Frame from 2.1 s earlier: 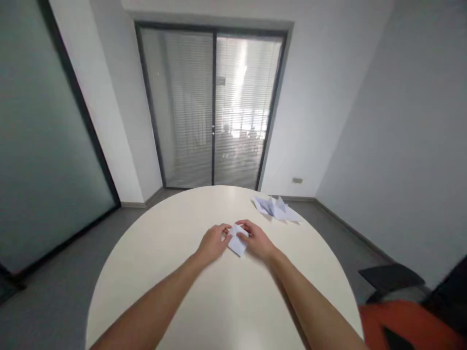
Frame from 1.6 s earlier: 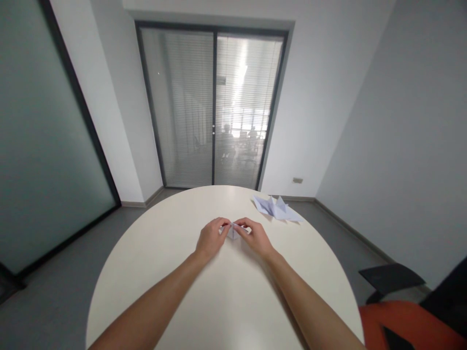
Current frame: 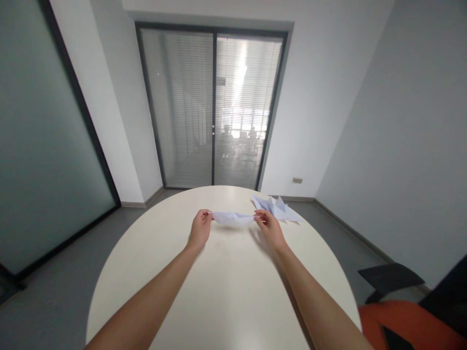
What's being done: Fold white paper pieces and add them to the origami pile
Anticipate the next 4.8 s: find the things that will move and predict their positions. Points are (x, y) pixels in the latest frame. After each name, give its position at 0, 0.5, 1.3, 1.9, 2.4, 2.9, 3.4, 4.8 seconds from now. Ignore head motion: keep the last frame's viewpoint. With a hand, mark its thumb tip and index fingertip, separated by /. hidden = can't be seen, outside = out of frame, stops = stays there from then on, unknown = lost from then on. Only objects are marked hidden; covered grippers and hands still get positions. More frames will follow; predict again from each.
white folded paper boat: (233, 220) (234, 224) (235, 231) (234, 235) (235, 231) (238, 234) (238, 234) (243, 215)
left hand: (212, 212)/(212, 214) (215, 214)/(215, 216) (225, 224)/(229, 215) (226, 233)/(231, 229) (230, 240)/(238, 233) (233, 239)/(234, 237) (230, 238)/(230, 235) (220, 233)/(221, 220)
right hand: (256, 217)/(255, 213) (247, 227)/(246, 214) (239, 232)/(238, 226) (241, 236)/(234, 228) (232, 241)/(230, 227) (241, 238)/(242, 226) (242, 240)/(240, 228) (258, 223)/(254, 218)

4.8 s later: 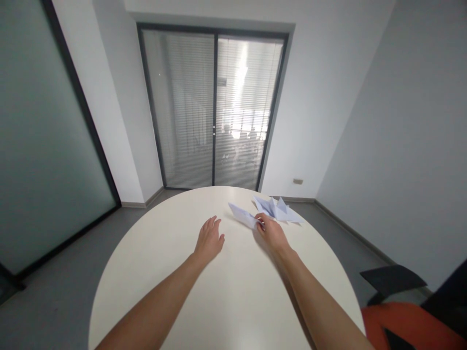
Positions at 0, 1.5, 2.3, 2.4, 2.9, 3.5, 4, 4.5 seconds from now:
white folded paper boat: (244, 217) (264, 204) stops
white partly folded origami paper: hidden hidden hidden hidden hidden (273, 203) (245, 236) (271, 259)
left hand: (221, 234)/(221, 221) (228, 237)/(224, 223) (232, 243)/(229, 229) (232, 243)/(229, 229) unknown
right hand: (259, 224)/(255, 219) (240, 227)/(244, 225) (240, 244)/(240, 229) (240, 244)/(241, 229) (265, 217)/(266, 220) (272, 205)/(274, 208) (262, 230)/(261, 232) (287, 245)/(282, 245)

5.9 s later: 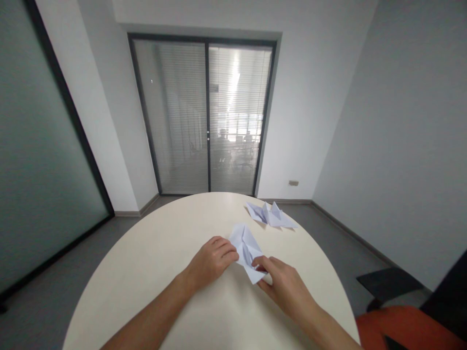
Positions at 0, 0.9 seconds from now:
white partly folded origami paper: (247, 253) (235, 244)
left hand: (236, 258)/(237, 260) (226, 254)/(227, 256)
right hand: (262, 279)/(252, 268) (250, 266)/(244, 259)

